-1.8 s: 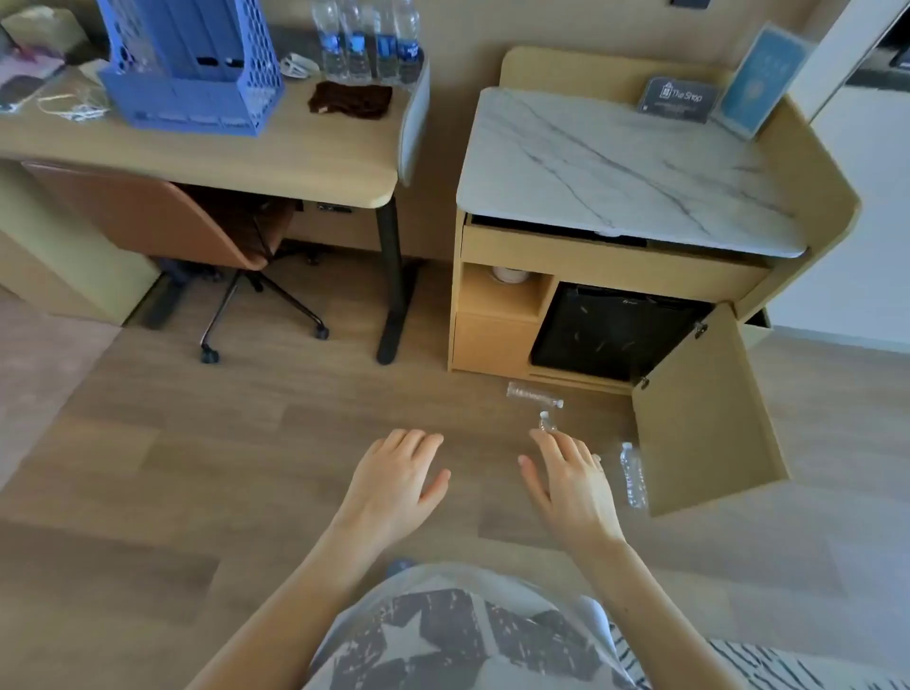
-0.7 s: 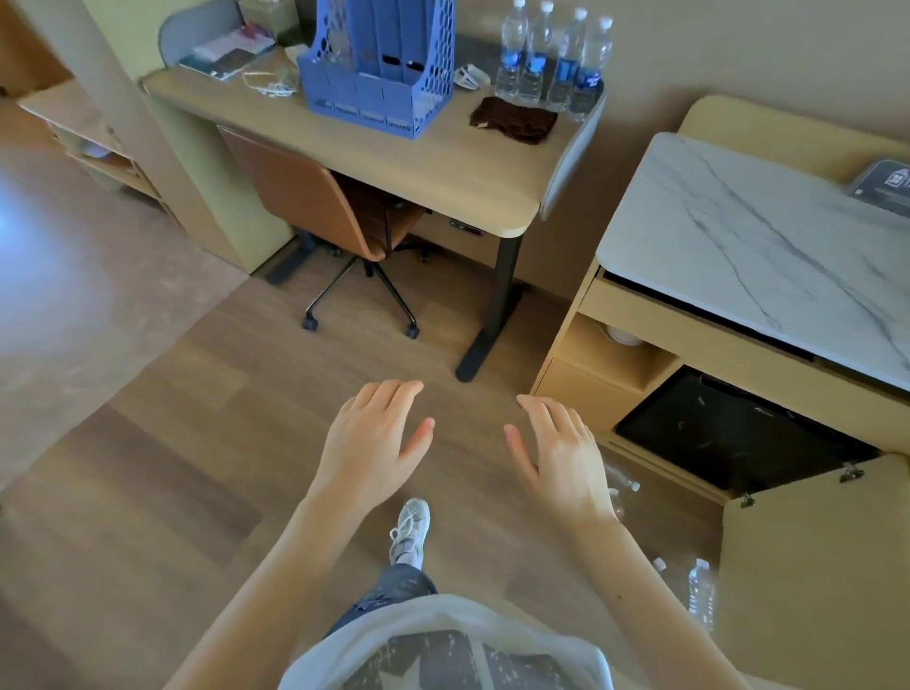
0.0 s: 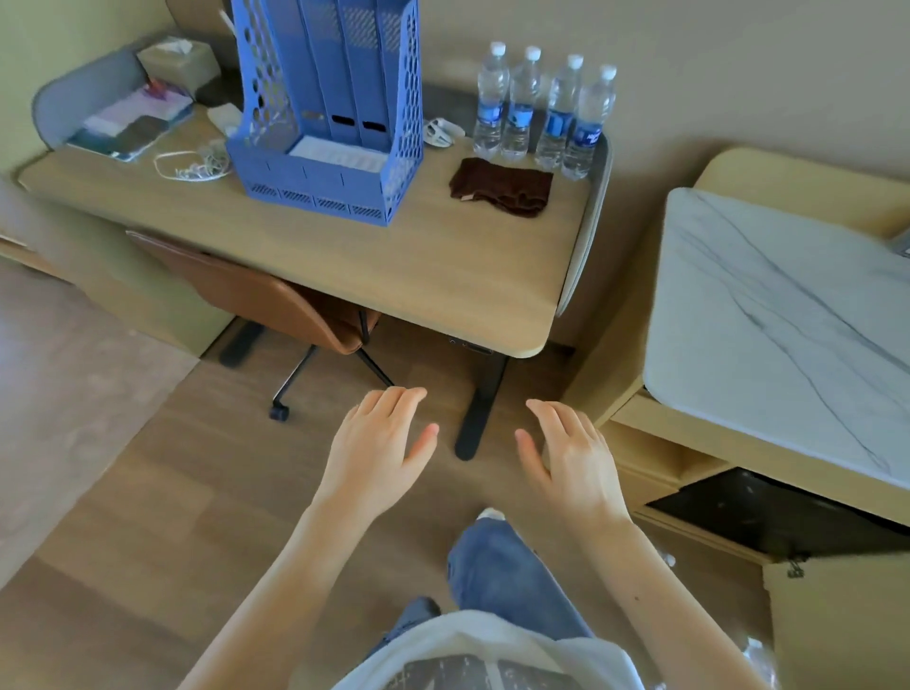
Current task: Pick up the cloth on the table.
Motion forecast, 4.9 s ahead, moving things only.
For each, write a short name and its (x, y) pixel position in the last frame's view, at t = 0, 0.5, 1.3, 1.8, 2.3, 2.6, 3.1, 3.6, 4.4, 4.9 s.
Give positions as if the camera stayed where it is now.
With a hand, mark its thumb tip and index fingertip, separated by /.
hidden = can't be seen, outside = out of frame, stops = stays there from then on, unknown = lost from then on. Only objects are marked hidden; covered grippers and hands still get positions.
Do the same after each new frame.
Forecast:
dark brown cloth: (502, 186) (502, 186) (502, 186) (494, 187) (491, 205) (491, 219) (489, 221) (490, 213) (571, 243) (545, 323)
left hand: (429, 428)/(420, 399) (471, 252)/(461, 245) (467, 155)/(464, 161) (471, 156)/(469, 164) (466, 174)/(465, 173) (462, 186)/(461, 183) (458, 187)/(458, 183) (450, 192)/(451, 186) (520, 223)/(523, 211) (503, 269)/(512, 258)
right hand: (524, 434)/(532, 410) (541, 262)/(546, 258) (513, 172)/(522, 164) (500, 175)/(510, 159) (502, 203)/(513, 182) (493, 220)/(523, 209) (490, 226)/(506, 196) (492, 218)/(506, 189) (582, 215)/(599, 207) (565, 297)/(589, 291)

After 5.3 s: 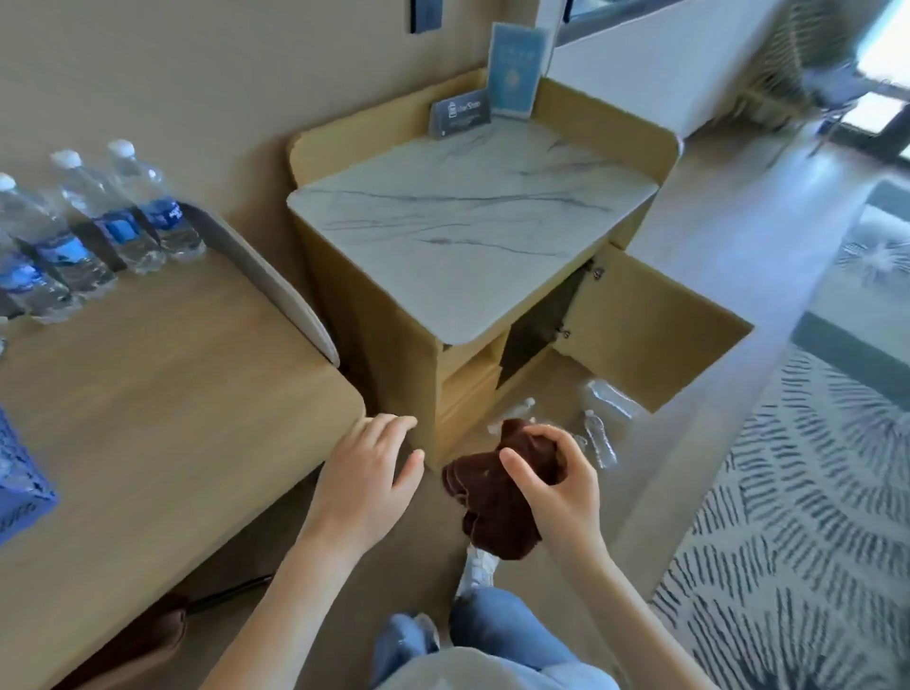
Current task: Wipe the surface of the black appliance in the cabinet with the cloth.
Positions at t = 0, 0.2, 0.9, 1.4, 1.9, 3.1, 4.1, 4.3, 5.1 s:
dark brown cloth: (500, 489) (633, 522) outside outside outside (823, 221) (581, 331) (563, 351) (556, 341)
left hand: (420, 449)/(415, 421) (534, 452)/(533, 420) (881, 545)/(883, 522) (898, 403)/(891, 390) outside (780, 262)/(759, 257) (557, 336)/(547, 332) (541, 353)/(531, 347) (538, 348)/(528, 341)
right hand: (502, 455)/(519, 436) (638, 485)/(662, 472) outside outside outside (799, 216)/(796, 198) (574, 331)/(572, 320) (555, 347)/(552, 336) (551, 339)/(550, 328)

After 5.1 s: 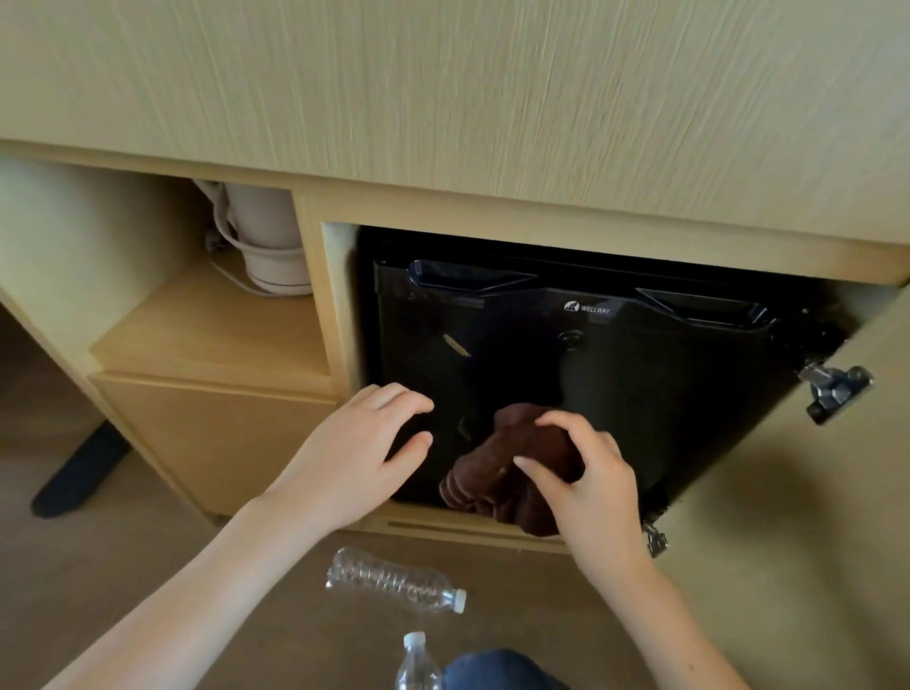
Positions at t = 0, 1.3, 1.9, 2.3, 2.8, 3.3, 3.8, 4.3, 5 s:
dark brown cloth: (512, 472) (533, 404) (481, 364) (459, 366) (467, 383) (457, 414) (435, 409) (432, 444) (470, 450)
left hand: (429, 430)/(437, 400) (428, 371)/(444, 342) (406, 369)/(428, 345) (396, 390)/(409, 368) (411, 359)/(381, 286) (412, 360)/(372, 289) (400, 361)/(375, 293) (398, 372)/(378, 302) (410, 386)/(410, 341)
right hand: (516, 462)/(529, 422) (543, 350)/(563, 350) (495, 317)/(526, 325) (468, 315)/(497, 321) (485, 324)/(507, 328) (464, 364)/(483, 360) (428, 367)/(438, 364) (429, 400)/(447, 396) (478, 391)/(490, 397)

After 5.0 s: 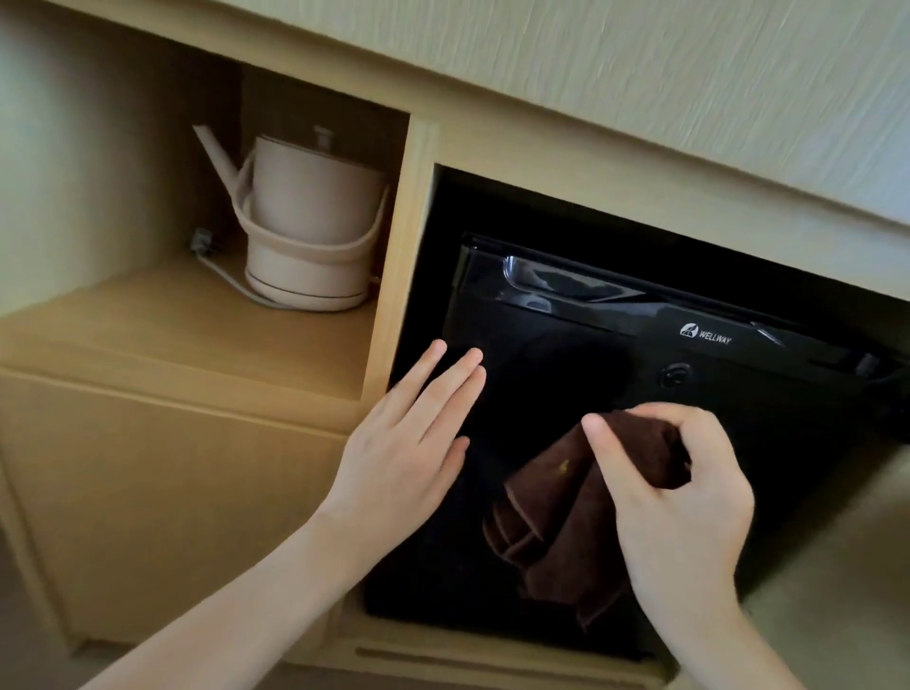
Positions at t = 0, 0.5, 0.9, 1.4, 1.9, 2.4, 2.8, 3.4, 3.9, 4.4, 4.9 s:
dark brown cloth: (580, 509) (572, 416) (552, 448) (544, 468) (530, 511) (496, 557) (508, 527) (538, 522) (595, 490) (573, 544) (694, 476)
left hand: (455, 429)/(473, 364) (453, 417)/(472, 356) (452, 418)/(471, 357) (454, 429)/(486, 360) (460, 436)/(495, 364) (461, 436)/(494, 364) (463, 435)/(496, 366) (479, 446)/(532, 381) stops
right hand: (586, 425)/(615, 428) (583, 347)/(618, 350) (573, 381)/(606, 390) (564, 395)/(591, 406) (548, 436)/(572, 446) (488, 494)/(508, 500) (509, 461)/(532, 469) (546, 454)/(571, 465) (616, 417)/(653, 432) (577, 462)/(606, 475) (779, 380)/(795, 414)

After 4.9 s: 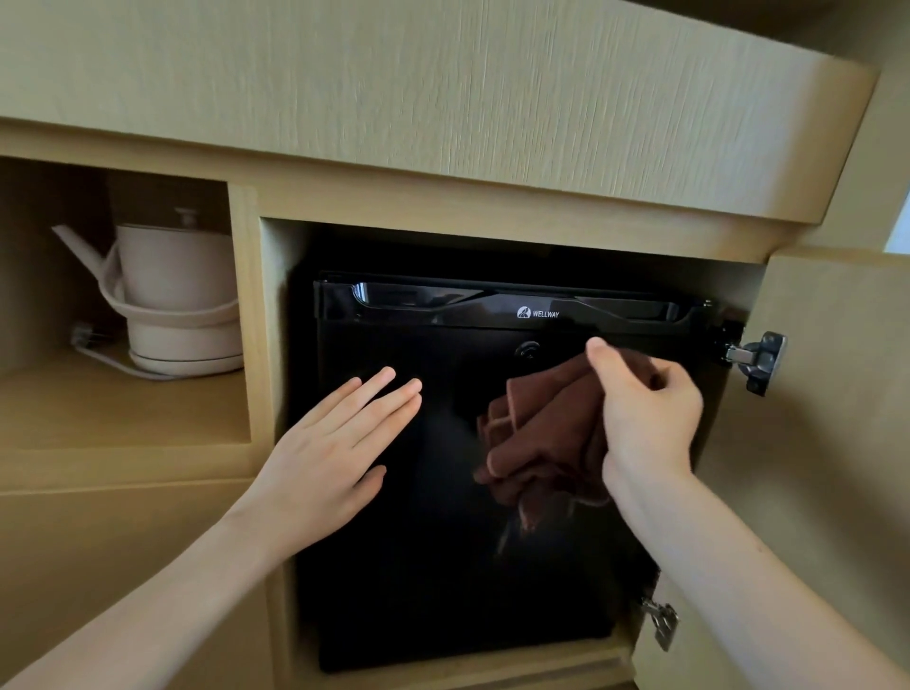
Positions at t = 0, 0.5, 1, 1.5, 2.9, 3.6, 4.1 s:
dark brown cloth: (557, 431) (518, 406) (511, 435) (512, 447) (452, 416) (463, 428) (614, 406)
left hand: (380, 462)/(414, 388) (376, 466)/(413, 389) (379, 462)/(414, 388) (378, 461)/(415, 388) (378, 460)/(407, 379) (388, 458)/(410, 375) (415, 450)/(426, 365)
right hand: (595, 335)/(615, 359) (527, 338)/(555, 356) (495, 413)/(528, 403) (507, 420)/(521, 397) (425, 400)/(448, 363) (439, 424)/(458, 377) (614, 374)/(653, 348)

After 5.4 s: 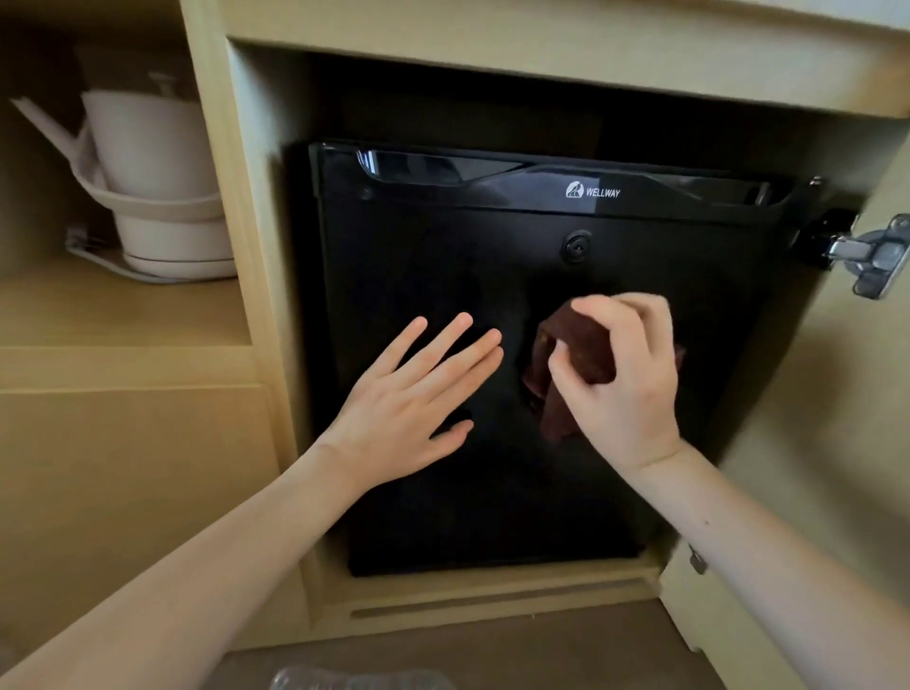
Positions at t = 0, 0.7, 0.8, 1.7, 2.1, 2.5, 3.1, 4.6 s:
dark brown cloth: (576, 363) (558, 375) (539, 417) (570, 446) (586, 419) (632, 335) (641, 348) (667, 395)
left hand: (466, 406)/(491, 337) (467, 409)/(491, 341) (467, 410)/(491, 341) (490, 386)/(515, 319) (505, 378)/(535, 311) (508, 382)/(536, 314) (515, 383)/(548, 312) (520, 381)/(551, 312)
right hand: (567, 338)/(581, 301) (550, 342)/(563, 312) (523, 390)/(537, 361) (559, 412)/(571, 382) (583, 387)/(612, 360) (655, 288)/(697, 264) (667, 303)/(706, 278) (685, 340)/(727, 332)

